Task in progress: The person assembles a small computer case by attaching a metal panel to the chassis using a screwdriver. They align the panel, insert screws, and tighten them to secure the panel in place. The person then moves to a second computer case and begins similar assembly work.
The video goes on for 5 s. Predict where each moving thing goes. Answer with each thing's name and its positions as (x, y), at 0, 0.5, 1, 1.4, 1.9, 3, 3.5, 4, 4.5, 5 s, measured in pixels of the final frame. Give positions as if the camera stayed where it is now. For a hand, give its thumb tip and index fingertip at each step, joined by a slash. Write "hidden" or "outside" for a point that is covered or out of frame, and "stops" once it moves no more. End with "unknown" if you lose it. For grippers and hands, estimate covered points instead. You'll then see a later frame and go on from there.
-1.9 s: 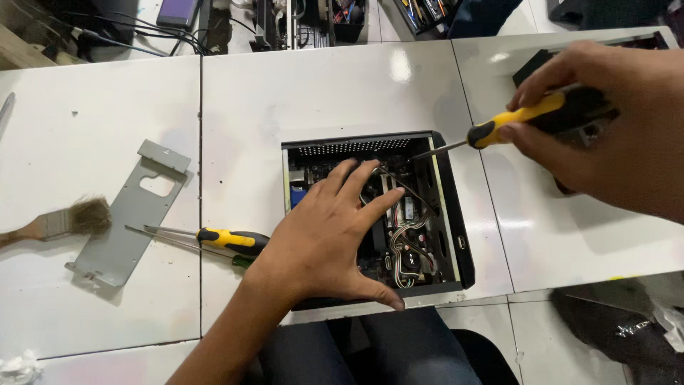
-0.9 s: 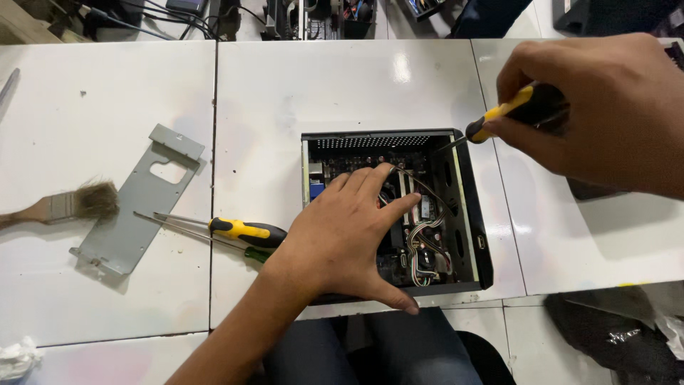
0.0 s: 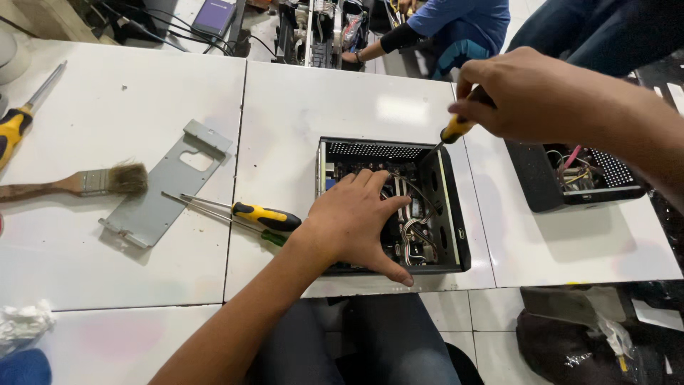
yellow and black screwdriver: (457, 126) (462, 116) (465, 123) (459, 131) (467, 139) (371, 94) (371, 96) (378, 100) (378, 102) (368, 137)
small screw: (124, 88) (124, 88) (124, 88) (124, 88) (124, 88) hidden hidden hidden hidden (241, 131)
left hand: (408, 288)/(408, 197) (408, 287)/(408, 199) (409, 288)/(407, 201) (407, 288)/(406, 201) (411, 286)/(407, 201) (126, 78)/(97, 71) (121, 88)/(121, 81) (223, 110)/(209, 96) (237, 112)/(215, 84) (234, 133)/(221, 95)
right hand: (452, 112)/(463, 101) (464, 107)/(466, 73) (478, 112)/(470, 91) (461, 126)/(459, 114) (466, 116)/(478, 135) (385, 111)/(379, 84) (386, 112)/(380, 88) (395, 116)/(389, 92) (393, 114)/(387, 92) (390, 145)/(379, 121)

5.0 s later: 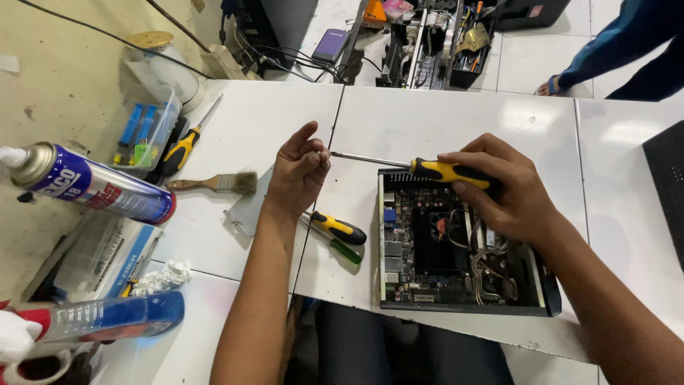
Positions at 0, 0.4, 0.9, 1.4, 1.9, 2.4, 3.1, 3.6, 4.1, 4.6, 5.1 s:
small screw: (324, 155) (335, 158) stops
left hand: (320, 156)/(313, 124) (332, 164)/(324, 131) (339, 167)/(328, 136) (338, 162)/(326, 134) (340, 165)/(328, 134) (340, 162)/(329, 133) (338, 165)/(328, 143) (339, 165)/(328, 142) (338, 167)/(326, 144) (344, 166)/(331, 144) (342, 163)/(332, 143)
right hand: (453, 180)/(441, 155) (453, 183)/(441, 160) (452, 178)/(441, 157) (456, 178)/(443, 157) (453, 179)/(442, 156) (454, 179)/(444, 157) (460, 179)/(444, 156) (458, 181)/(444, 157) (458, 179)/(445, 157) (467, 168)/(450, 154) (459, 176)/(448, 157)

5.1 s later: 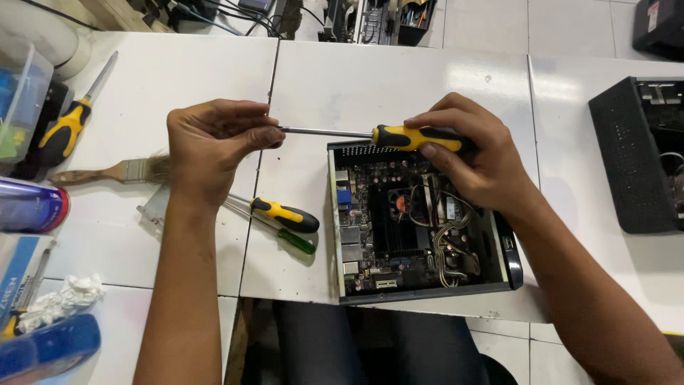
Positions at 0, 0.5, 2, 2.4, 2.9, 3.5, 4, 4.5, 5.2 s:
yellow and black screwdriver: (390, 137) (395, 128) (419, 119) stops
grey metal panel with cutout: (157, 207) (157, 207) (157, 207) (197, 168) (203, 162) (233, 104) (389, 69) (415, 100) (394, 197)
open black computer case: (421, 219) (421, 219) (421, 219) (421, 219) (421, 219) (421, 219) (420, 212) (399, 230) (403, 232)
small screw: (279, 128) (276, 110) hidden hidden hidden hidden hidden hidden hidden
left hand: (281, 136)/(267, 110) (274, 125)/(259, 104) (272, 139)/(275, 104) (195, 202)/(184, 161) (197, 201)/(187, 174) (194, 162)/(177, 116) (471, 291)/(437, 276) (339, 225)/(332, 224) (328, 238)/(309, 181)
right hand: (421, 145)/(408, 124) (429, 139)/(416, 116) (462, 102)/(455, 96) (414, 109)/(408, 92) (241, 128)/(246, 95) (286, 77)/(282, 56) (448, 64)/(460, 42) (486, 87)/(498, 64) (465, 166)/(465, 129)

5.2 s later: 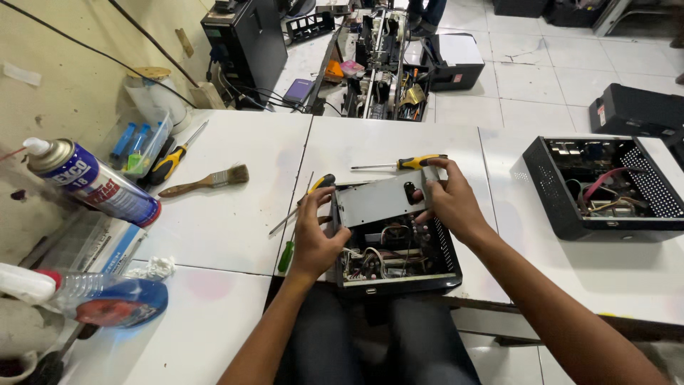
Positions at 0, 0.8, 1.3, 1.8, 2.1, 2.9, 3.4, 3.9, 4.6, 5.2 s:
left hand: (342, 229)/(332, 190) (343, 221)/(325, 181) (341, 218)/(325, 184) (338, 213)/(323, 183) (338, 213)/(323, 182) (337, 223)/(324, 187) (337, 224)/(327, 185) (334, 219)/(327, 187) (337, 214)/(330, 188) (338, 214)/(332, 189)
right hand: (430, 182)/(429, 162) (421, 182)/(418, 166) (409, 194)/(423, 172) (407, 219)/(413, 176) (401, 222)/(410, 180) (400, 220)/(406, 179) (408, 220)/(411, 181) (402, 218)/(408, 180) (415, 222)/(418, 184) (411, 223)/(416, 184)

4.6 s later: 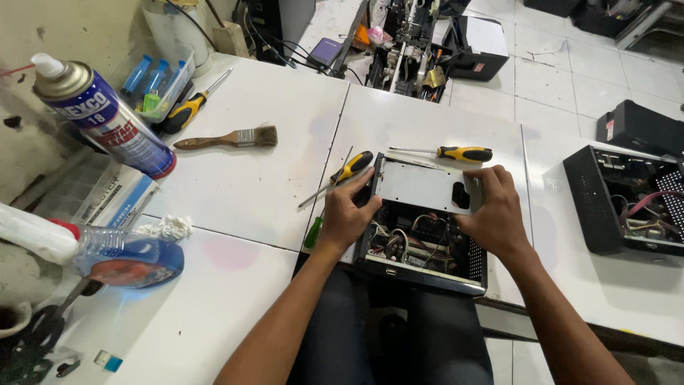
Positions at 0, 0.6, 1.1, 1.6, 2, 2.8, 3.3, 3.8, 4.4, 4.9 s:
left hand: (381, 195)/(375, 165) (385, 195)/(379, 167) (383, 194)/(377, 166) (383, 195)/(377, 167) (381, 197)/(377, 167) (387, 196)/(380, 165) (386, 192)/(381, 167) (374, 182)/(375, 160) (371, 179)/(363, 166) (371, 174)/(364, 170)
right hand: (455, 215)/(468, 176) (451, 215)/(464, 175) (437, 211)/(452, 168) (432, 216)/(449, 174) (392, 197)/(384, 170) (403, 207)/(408, 172) (407, 202)/(418, 167) (466, 188)/(470, 181) (461, 175)/(447, 161) (448, 203)/(451, 159)

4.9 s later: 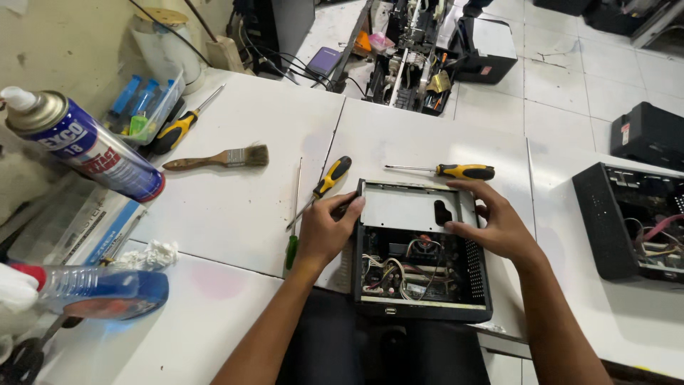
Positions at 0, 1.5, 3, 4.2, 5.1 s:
grey metal panel with cutout: (410, 210) (406, 208) (366, 179) (436, 212) (439, 211)
open black computer case: (421, 250) (420, 249) (441, 230) (441, 230) (405, 252)
left hand: (363, 200)/(357, 193) (369, 239)/(365, 174) (417, 214)/(426, 197) (368, 186)/(374, 169) (363, 194)/(368, 174)
right hand: (446, 228)/(449, 181) (395, 230)/(384, 225) (416, 228)/(406, 178) (485, 194)/(455, 197) (487, 193)/(462, 196)

